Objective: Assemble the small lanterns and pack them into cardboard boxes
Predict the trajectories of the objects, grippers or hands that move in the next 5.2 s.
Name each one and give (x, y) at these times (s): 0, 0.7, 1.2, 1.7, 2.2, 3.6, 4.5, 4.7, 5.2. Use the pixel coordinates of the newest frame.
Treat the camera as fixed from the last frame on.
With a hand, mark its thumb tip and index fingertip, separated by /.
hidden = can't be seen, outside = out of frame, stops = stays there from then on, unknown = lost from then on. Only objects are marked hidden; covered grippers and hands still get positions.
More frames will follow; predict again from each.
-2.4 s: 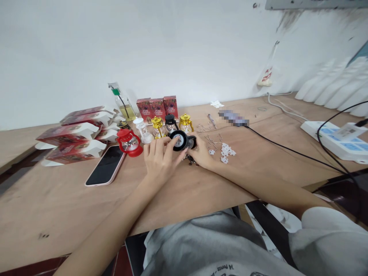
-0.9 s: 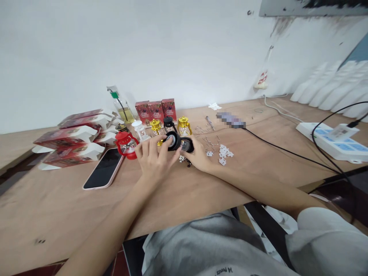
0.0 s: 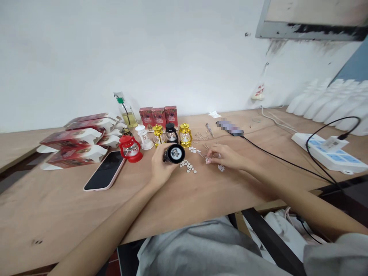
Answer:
small white battery cover: hidden hidden (201, 146) (167, 187) (168, 187) (170, 188) (175, 187) (173, 185) (173, 184)
right hand: (206, 162)/(209, 160) (204, 156)/(204, 159) (200, 145)/(199, 142) (183, 166)/(182, 167) (166, 192)/(169, 186) (169, 193)/(175, 186) (172, 198)/(173, 187) (172, 193)/(177, 189) (172, 198)/(173, 183)

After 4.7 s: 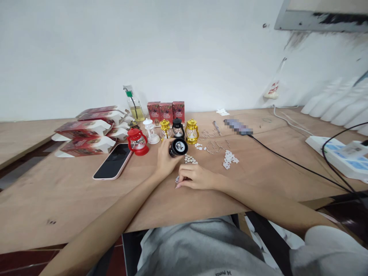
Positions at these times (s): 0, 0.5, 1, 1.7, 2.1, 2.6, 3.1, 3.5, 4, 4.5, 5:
black mini lantern: (178, 148) (178, 147) (178, 147) (180, 150) (182, 152) (183, 153) (185, 155) (174, 145) (179, 146) (180, 147) (173, 142)
small white battery cover: (178, 180) (177, 179) (177, 180) (183, 158) (185, 152) (185, 153) (188, 155) (176, 145) (182, 146) (181, 146) (173, 141)
left hand: (181, 153)/(177, 142) (180, 152)/(177, 142) (181, 152)/(177, 142) (182, 152)/(179, 143) (189, 155)/(184, 145) (189, 157)/(185, 146) (190, 156)/(189, 146) (180, 148)/(170, 135) (182, 151)/(179, 145) (183, 152)/(177, 147) (182, 148)/(166, 140)
right hand: (176, 188)/(181, 185) (176, 193)/(177, 178) (180, 184)/(181, 179) (187, 162)/(188, 163) (189, 155)/(189, 156) (188, 156)/(188, 158) (186, 160)/(193, 147) (198, 137)/(202, 138) (197, 149)/(199, 146) stops

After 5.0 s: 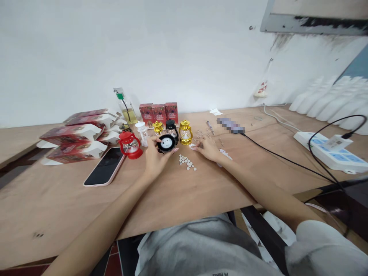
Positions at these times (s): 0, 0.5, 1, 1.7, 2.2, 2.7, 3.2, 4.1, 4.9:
left hand: (176, 149)/(160, 142) (174, 146)/(154, 140) (173, 146)/(154, 139) (175, 146)/(157, 140) (173, 145)/(153, 139) (174, 145)/(152, 139) (175, 147)/(153, 140) (177, 148)/(156, 141) (177, 149)/(158, 142)

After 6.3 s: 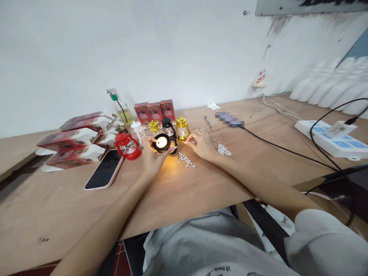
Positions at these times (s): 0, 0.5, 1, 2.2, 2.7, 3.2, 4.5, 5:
black mini lantern: (164, 143) (168, 146) (169, 147) (169, 147) stops
small white battery cover: (162, 142) (169, 147) (170, 148) (171, 148) (172, 148) (176, 150) stops
left hand: (174, 148)/(154, 141) (176, 151)/(164, 145) (172, 151)/(168, 138) (174, 150)/(170, 137) (170, 150)/(170, 135) (166, 151)/(174, 140) (169, 151)/(174, 141) (171, 153)/(174, 147)
right hand: (185, 142)/(188, 143) (186, 138)/(188, 141) (182, 141)/(185, 142) (178, 148)/(176, 145) (180, 145)/(179, 147) (180, 149)/(180, 151) (195, 133)/(197, 131) unknown

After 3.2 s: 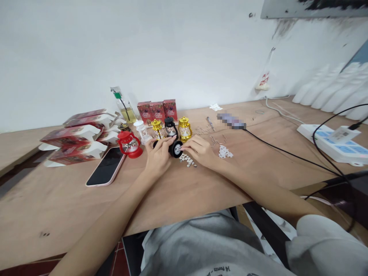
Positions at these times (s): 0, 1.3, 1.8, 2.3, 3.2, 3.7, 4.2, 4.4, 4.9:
black mini lantern: (172, 148) (173, 148) (174, 148) (173, 148) (172, 148) (165, 143) (162, 142) (161, 142) (165, 144)
left hand: (168, 150)/(176, 139) (171, 150)/(176, 140) (173, 152)/(177, 147) (176, 153)/(177, 144) (181, 154)/(176, 141) (167, 139)/(154, 133) (157, 134)/(148, 136) (156, 134)/(149, 136) (160, 136)/(156, 137)
right hand: (182, 149)/(182, 151) (197, 133)/(199, 131) unknown

